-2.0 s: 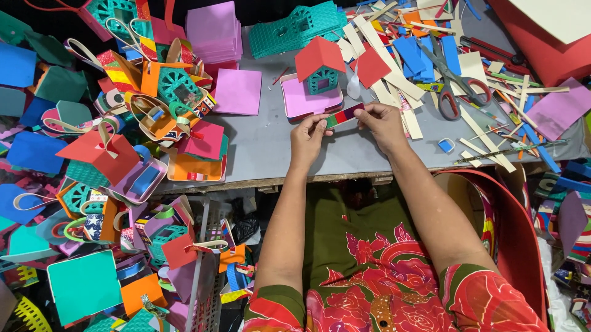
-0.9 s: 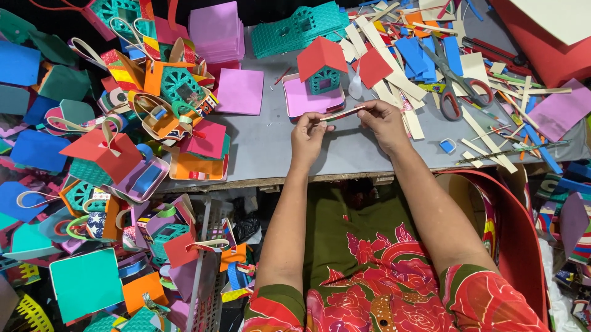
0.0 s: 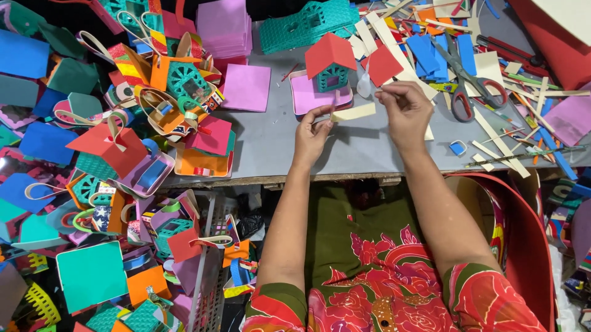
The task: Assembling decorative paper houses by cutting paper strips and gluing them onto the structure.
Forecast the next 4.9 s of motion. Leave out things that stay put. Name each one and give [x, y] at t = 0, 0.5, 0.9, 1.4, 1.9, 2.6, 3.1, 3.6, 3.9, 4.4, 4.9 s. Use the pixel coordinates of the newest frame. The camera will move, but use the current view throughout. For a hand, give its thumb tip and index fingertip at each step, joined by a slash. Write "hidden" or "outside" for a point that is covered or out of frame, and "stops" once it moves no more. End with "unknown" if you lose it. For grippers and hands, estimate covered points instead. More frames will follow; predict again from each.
wide cream strip with multicoloured back: [353, 113] [338, 118] [339, 120] [339, 120] [340, 121] [344, 122] [342, 122] stops
small glue bottle with long nozzle: [364, 86] [364, 86] [364, 86] [364, 86] [364, 86] [364, 86] [375, 82] [395, 92] stops
short thin red patterned strip: [380, 94] [346, 111] [345, 114] [345, 115] [346, 115] [372, 112] stops
right hand: [381, 92]/[383, 88] [346, 116]/[343, 108] [344, 114]/[343, 110] [346, 117]/[346, 112] [346, 115]/[346, 104] [381, 98]/[375, 93] [377, 90]/[380, 82] [391, 92]/[394, 85] stops

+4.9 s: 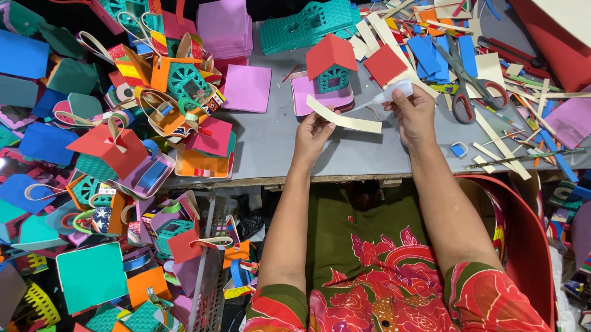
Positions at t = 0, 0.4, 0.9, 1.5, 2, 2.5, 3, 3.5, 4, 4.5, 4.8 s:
small glue bottle with long nozzle: [395, 91] [395, 91] [395, 94] [393, 95] [394, 95] [393, 95] [398, 92] [386, 90] [375, 90] stops
right hand: [394, 88]/[394, 87] [393, 89]/[392, 87] [394, 90]/[393, 90] [390, 92]/[390, 90] [391, 91]/[391, 90] [389, 93]/[388, 91] [395, 90]/[397, 89] [387, 94]/[404, 91] [376, 103]/[389, 69] [381, 98]/[387, 87] [377, 113]/[378, 111]

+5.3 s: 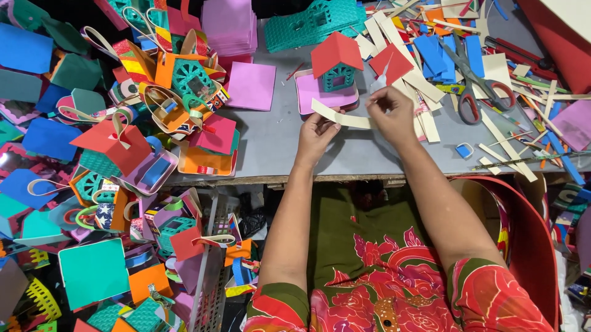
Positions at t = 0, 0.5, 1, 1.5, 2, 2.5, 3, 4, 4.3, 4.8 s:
short thin red patterned strip: [372, 103] [352, 113] [350, 114] stops
right hand: [369, 104]/[370, 99] [353, 110]/[351, 109] [350, 115]/[349, 106] [349, 116]/[348, 107] [348, 116]/[348, 108] [349, 116]/[349, 109] [349, 116]/[349, 106] [359, 114]/[356, 109] [354, 121]/[354, 109] [351, 124]/[350, 113]

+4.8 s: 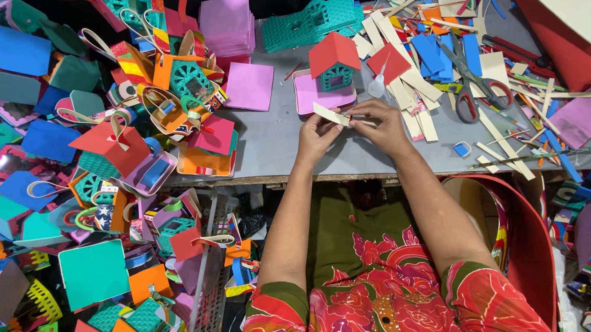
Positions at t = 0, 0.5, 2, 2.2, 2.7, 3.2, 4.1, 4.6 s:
left hand: [342, 128]/[338, 112] [341, 129]/[337, 113] [342, 128]/[336, 112] [342, 129]/[337, 112] [340, 129]/[336, 113] [342, 127]/[337, 113] [337, 127]/[335, 113] [330, 122]/[332, 110]

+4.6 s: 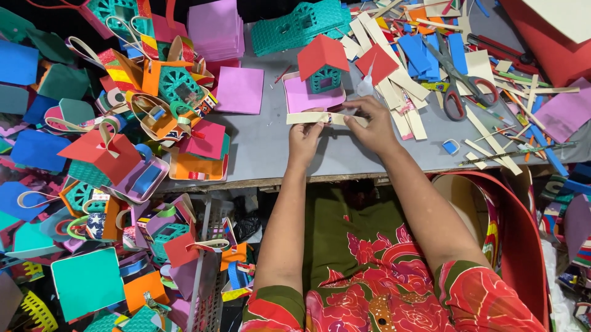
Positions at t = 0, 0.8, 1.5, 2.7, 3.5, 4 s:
wide cream strip with multicoloured back: [327, 118] [326, 119] [317, 120] [299, 131] stops
short thin red patterned strip: [328, 118] [328, 119] [316, 121] [300, 131] hidden hidden
small blue and white foam loop: [451, 147] [451, 147] [451, 147] [370, 114] [376, 111] [376, 111]
left hand: [322, 123]/[323, 111] [328, 124]/[319, 106] [303, 117]/[310, 111] [270, 125]/[253, 113] [307, 130]/[310, 120] [310, 126]/[311, 118]
right hand: [343, 117]/[342, 105] [344, 119]/[344, 108] [355, 110]/[352, 105] [373, 112]/[368, 105] [470, 105]/[467, 98] [433, 100]/[443, 96]

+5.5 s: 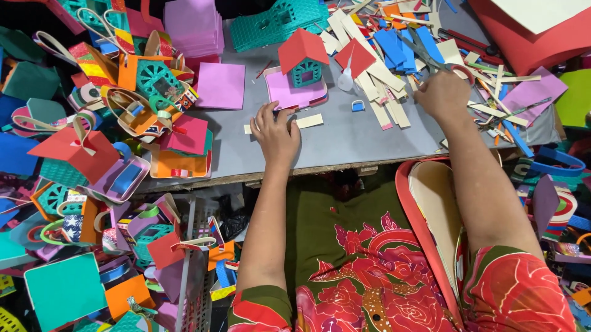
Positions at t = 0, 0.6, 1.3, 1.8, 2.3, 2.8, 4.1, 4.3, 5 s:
narrow cream strip with pink back: [460, 139] [460, 139] [460, 139] [467, 143] [406, 86] hidden [341, 116] [345, 116] [320, 115]
left hand: [292, 125]/[291, 115] [292, 124]/[292, 114] [293, 124]/[292, 114] [293, 125]/[292, 115] [301, 123]/[303, 116] [322, 135]/[303, 104] [333, 123]/[334, 120] [338, 123]/[338, 120] [325, 119]/[326, 111]
right hand: [419, 95]/[428, 93] [463, 81]/[459, 88] [462, 141]/[468, 140] [450, 131]/[463, 128] [403, 87]/[406, 81] [431, 122]/[430, 119] [342, 123]/[345, 114] [348, 123]/[349, 114] [348, 118]/[349, 114]

